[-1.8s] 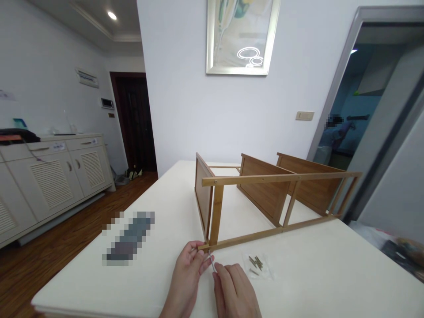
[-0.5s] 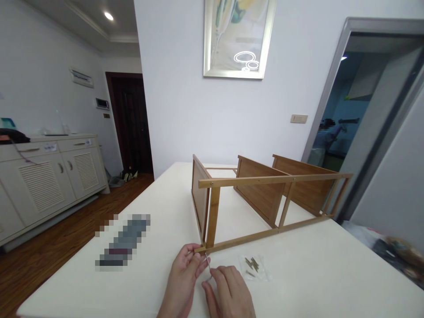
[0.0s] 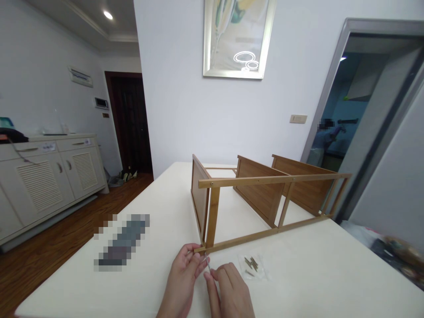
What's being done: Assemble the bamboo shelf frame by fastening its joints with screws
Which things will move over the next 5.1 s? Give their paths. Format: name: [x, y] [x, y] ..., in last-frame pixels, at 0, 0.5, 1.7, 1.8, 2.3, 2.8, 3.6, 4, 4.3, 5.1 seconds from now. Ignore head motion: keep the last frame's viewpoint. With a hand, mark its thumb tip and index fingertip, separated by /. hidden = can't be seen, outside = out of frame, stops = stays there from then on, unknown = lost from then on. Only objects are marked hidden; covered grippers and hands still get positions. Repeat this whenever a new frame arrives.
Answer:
right hand: [211, 275]/[209, 281] [216, 267]/[214, 269] [218, 273]/[213, 269] [218, 273]/[213, 267] [216, 274]/[215, 273] [214, 274]/[213, 286] [205, 267]/[204, 280] [203, 271]/[203, 276] [203, 275]/[205, 279] [220, 279]/[210, 264]

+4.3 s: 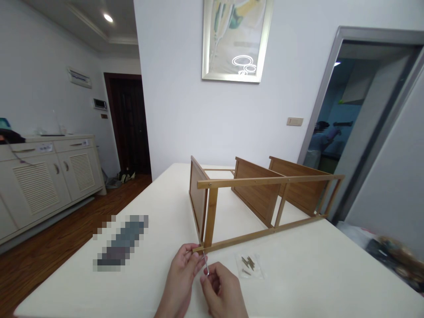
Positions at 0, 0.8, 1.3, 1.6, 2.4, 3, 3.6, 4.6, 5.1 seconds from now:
right hand: [201, 274]/[203, 277] [218, 277]/[208, 263] [213, 273]/[213, 281] [213, 273]/[213, 281] [207, 265]/[204, 285] [204, 265]/[202, 283] [204, 272]/[205, 279] [216, 278]/[208, 273] [215, 275]/[206, 277]

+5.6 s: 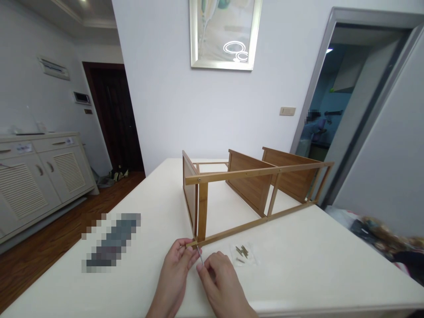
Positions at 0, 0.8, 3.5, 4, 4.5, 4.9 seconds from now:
small metal hex key: [201, 259] [204, 257] [197, 215] [198, 199] stops
left hand: [194, 242]/[192, 242] [194, 245]/[197, 245] [197, 221]/[190, 224] [202, 201]/[194, 206] [204, 199]/[196, 205] [206, 201]/[199, 206]
right hand: [201, 264]/[204, 276] [211, 263]/[209, 274] unknown

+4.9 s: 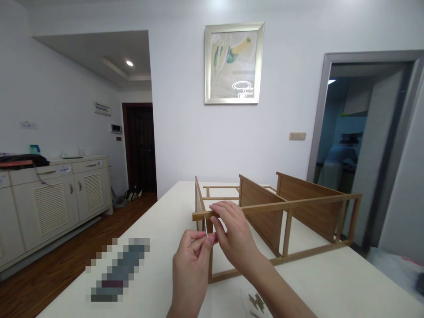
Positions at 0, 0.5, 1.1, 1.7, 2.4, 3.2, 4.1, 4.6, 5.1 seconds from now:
small metal hex key: [206, 227] [207, 227] [206, 225] [207, 224] [206, 225] [207, 226] [237, 272] [259, 279] [259, 281]
left hand: [212, 233]/[206, 238] [213, 232]/[208, 237] [212, 229]/[210, 236] [213, 228]/[205, 232] [211, 230]/[205, 230] [209, 232]/[207, 227] [237, 267]/[238, 273] [215, 281]/[225, 281] [217, 285]/[220, 267]
right hand: [216, 215]/[208, 209] [214, 216]/[204, 213] [215, 215]/[203, 212] [215, 215]/[204, 214] [216, 216]/[204, 213] [214, 218]/[203, 213] [243, 270]/[238, 277] [272, 280]/[261, 283] unknown

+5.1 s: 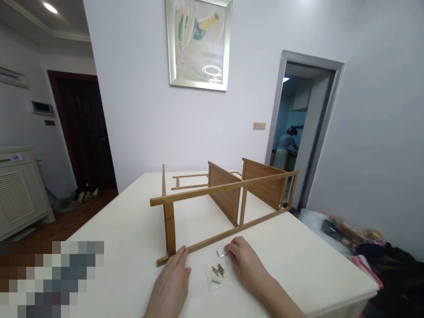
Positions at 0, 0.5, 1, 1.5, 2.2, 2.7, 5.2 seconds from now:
left hand: [184, 266]/[187, 249] [184, 269]/[190, 255] [179, 275]/[184, 269] [152, 272]/[149, 272] [114, 263]/[93, 275] [144, 254]/[137, 255] unknown

